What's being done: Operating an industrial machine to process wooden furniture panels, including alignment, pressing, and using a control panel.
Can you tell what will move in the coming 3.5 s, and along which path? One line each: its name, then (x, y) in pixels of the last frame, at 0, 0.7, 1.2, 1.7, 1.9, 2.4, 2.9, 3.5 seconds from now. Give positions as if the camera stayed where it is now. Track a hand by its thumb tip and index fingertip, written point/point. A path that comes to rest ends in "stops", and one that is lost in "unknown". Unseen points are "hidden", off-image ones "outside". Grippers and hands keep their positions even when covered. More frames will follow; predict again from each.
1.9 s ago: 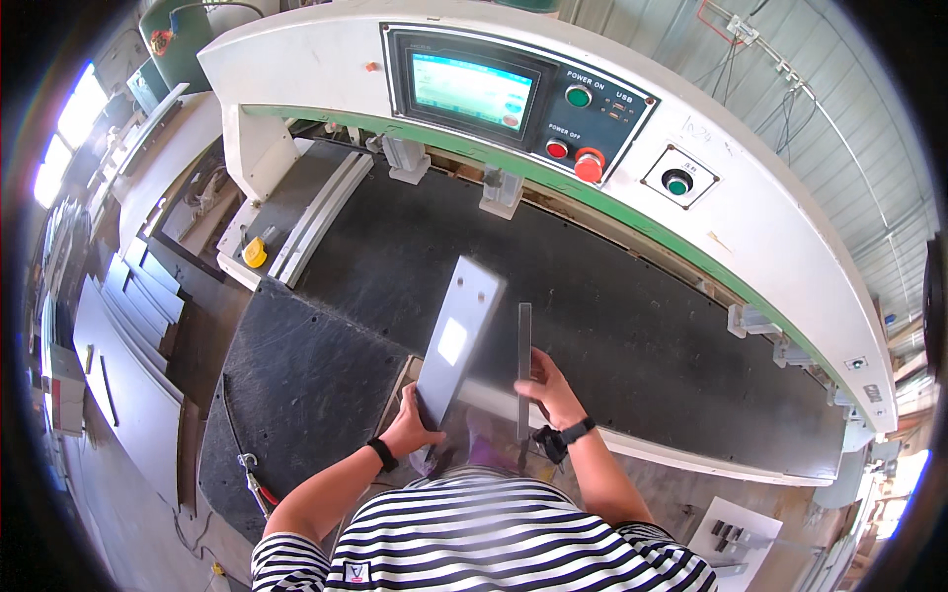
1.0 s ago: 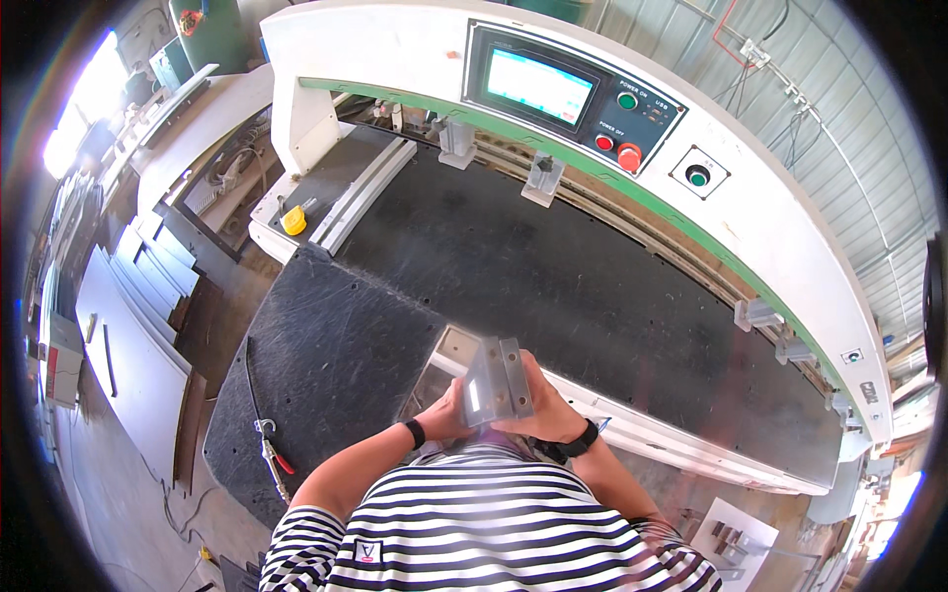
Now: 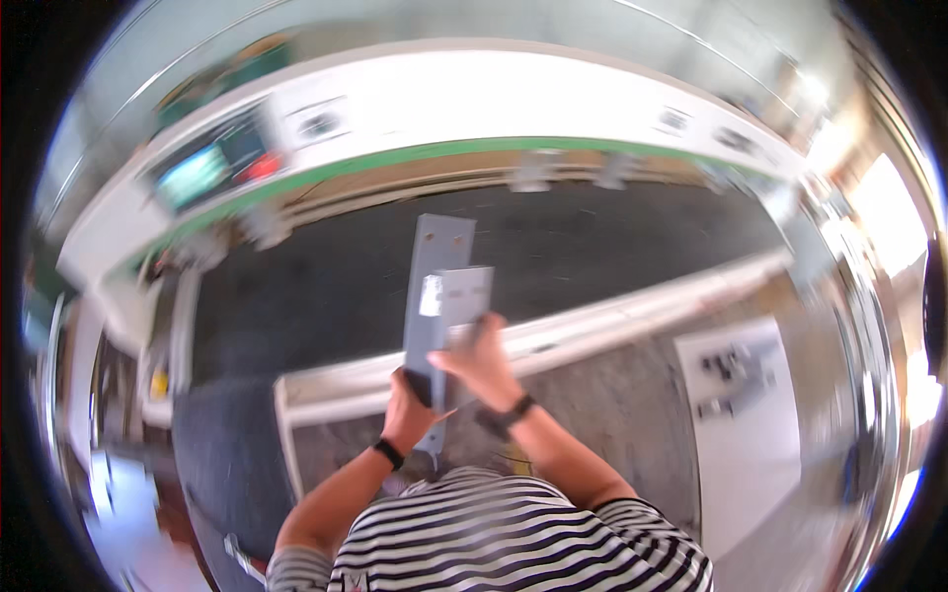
short grey drilled panel: (430, 318) (645, 339) (710, 390) (735, 376) (744, 372) (736, 347) hidden hidden
shorter grey drilled panel: (465, 326) (649, 339) (715, 388) (739, 374) (747, 371) (737, 345) hidden hidden
left hand: (450, 408)/(407, 367) (611, 349)/(605, 338) (599, 314)/(609, 287) (572, 287)/(580, 257) (578, 289)/(585, 263) (599, 297)/(608, 271) (513, 408)/(492, 391) (528, 541)/(522, 545)
right hand: (436, 352)/(476, 318) (619, 361)/(609, 361) (692, 403)/(681, 408) (716, 378)/(708, 381) (726, 385)/(721, 389) (662, 382)/(658, 384) (586, 378)/(576, 378) (479, 415)/(474, 420)

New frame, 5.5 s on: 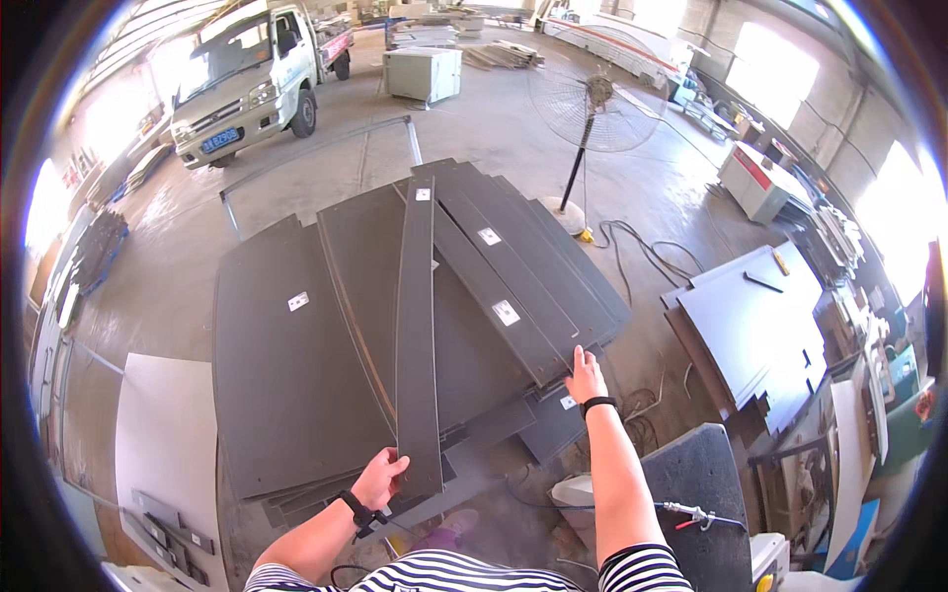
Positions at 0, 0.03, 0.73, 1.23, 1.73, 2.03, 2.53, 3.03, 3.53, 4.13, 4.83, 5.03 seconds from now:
long dark grey panel strip: (416, 333) (416, 334) (487, 344) (692, 472) outside outside outside outside outside outside stops
medium dark grey panel strip: (489, 289) (488, 289) (617, 435) outside outside outside outside outside outside stops
left hand: (406, 449)/(409, 444) (407, 451)/(410, 445) (476, 451)/(498, 429) (578, 540)/(599, 538) outside (645, 572)/(660, 560) (635, 568)/(682, 564) (617, 588)/outside outside (647, 580)/(684, 576) (636, 484)/(664, 463) (633, 477)/(661, 455)
right hand: (568, 374)/(581, 341) (567, 373)/(580, 342) (611, 536)/(608, 538) outside outside outside outside outside outside unknown

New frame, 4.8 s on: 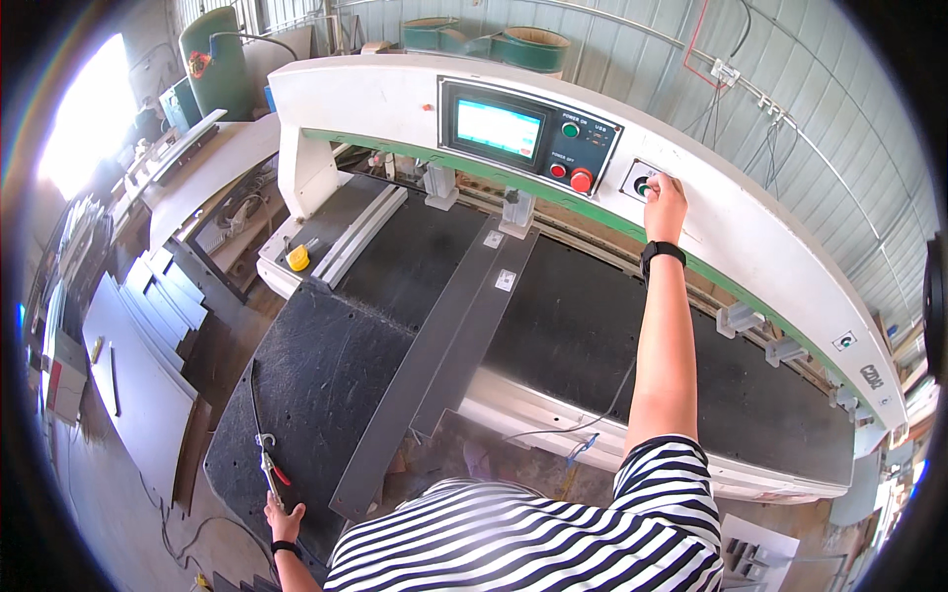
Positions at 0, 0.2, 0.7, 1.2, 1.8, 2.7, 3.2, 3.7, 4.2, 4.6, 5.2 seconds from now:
left hand: (299, 504)/(267, 488) (297, 509)/(265, 495) (300, 517)/(287, 518) (305, 519)/(285, 519) (305, 519)/(291, 519) (305, 517)/(288, 515) (304, 519)/(289, 517) (304, 519)/(288, 517) (304, 519)/(288, 517) (304, 519)/(288, 517) (283, 493)/(278, 504)
right hand: (651, 188)/(650, 178) (626, 215)/(634, 207) (541, 388)/(550, 359) (531, 356)/(541, 355) (526, 376)/(531, 373) (531, 366)/(539, 351) (528, 371)/(542, 350) (528, 370)/(542, 351) stops

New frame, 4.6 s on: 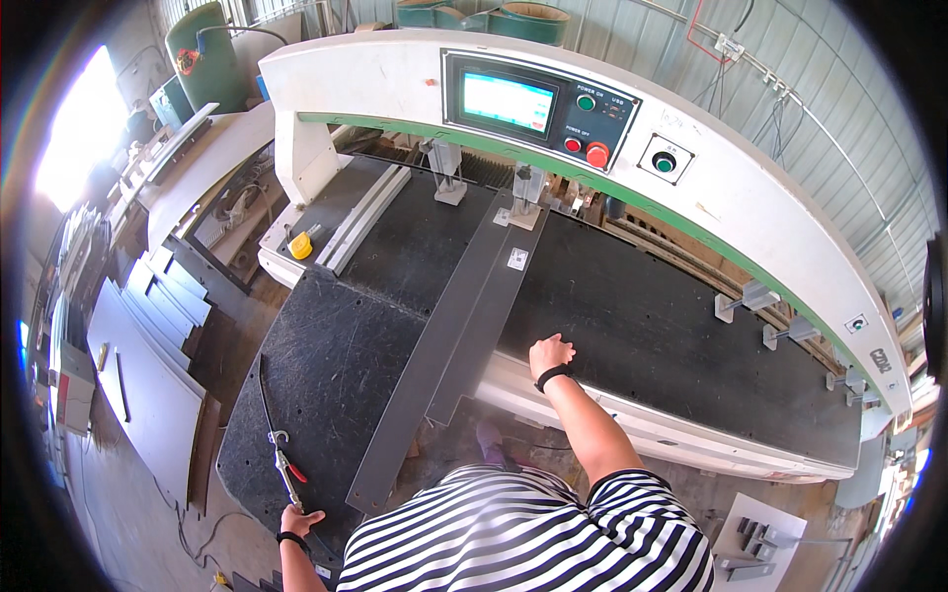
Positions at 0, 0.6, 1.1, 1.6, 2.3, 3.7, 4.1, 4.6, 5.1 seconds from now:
long dark grey panel strip: (436, 340) (436, 340) (436, 340) (436, 340) (436, 340) (436, 340) (436, 340) (440, 342) (384, 353)
medium dark grey panel strip: (487, 314) (487, 314) (487, 314) (487, 314) (487, 314) (487, 314) (487, 314) (490, 318) (404, 383)
air blow gun with red trigger: (283, 462) (283, 463) (281, 460) (299, 489) (315, 485) (252, 499) (261, 507) stops
left hand: (322, 511)/(305, 510) (299, 486)/(295, 498) (304, 468)/(287, 473) (309, 509)/(296, 505) (322, 506)/(311, 496) (270, 512)/(253, 506) (333, 503)/(311, 483) (382, 508)/(349, 476) (356, 481)/(362, 452)
right hand: (548, 344)/(560, 333) (548, 345)/(560, 330) (542, 343)/(551, 329) (543, 345)/(551, 331) (542, 347)/(553, 330) (547, 347)/(557, 334) (492, 354)/(503, 345) (482, 352)/(481, 353) (405, 409)/(398, 411)

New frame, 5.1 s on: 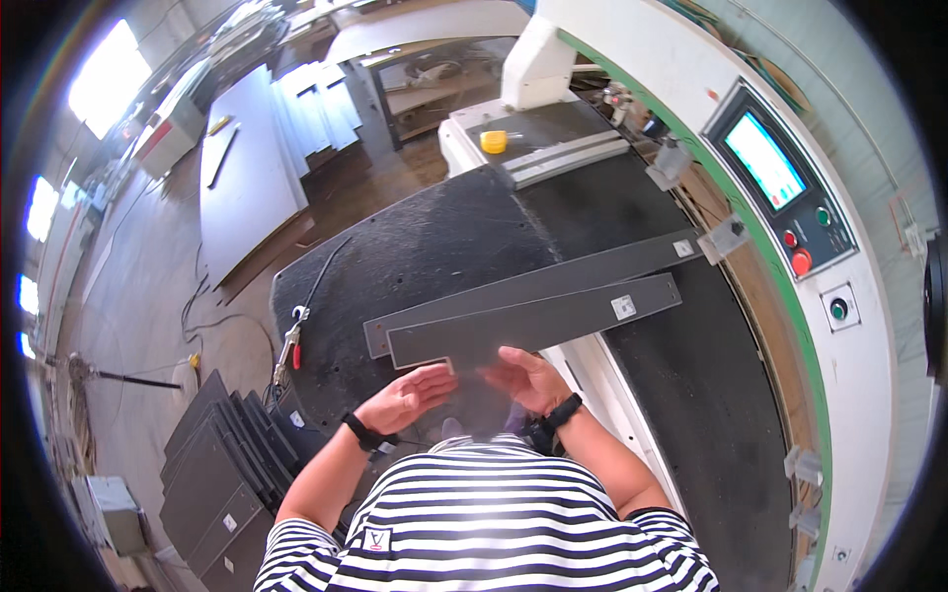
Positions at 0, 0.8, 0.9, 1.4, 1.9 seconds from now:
long dark grey panel strip: (526, 287) (523, 294) (528, 291) (423, 158) (437, 251)
medium dark grey panel strip: (526, 326) (348, 296) (341, 304) (333, 311) (333, 311)
left hand: (417, 382)/(439, 359) (273, 409)/(282, 398) (277, 416)/(288, 407) (337, 396)/(341, 389) (343, 440)/(328, 431)
right hand: (509, 349)/(500, 346) (535, 304)/(522, 266) (550, 293)/(535, 263) (487, 221)/(496, 153) (415, 232)/(446, 203)

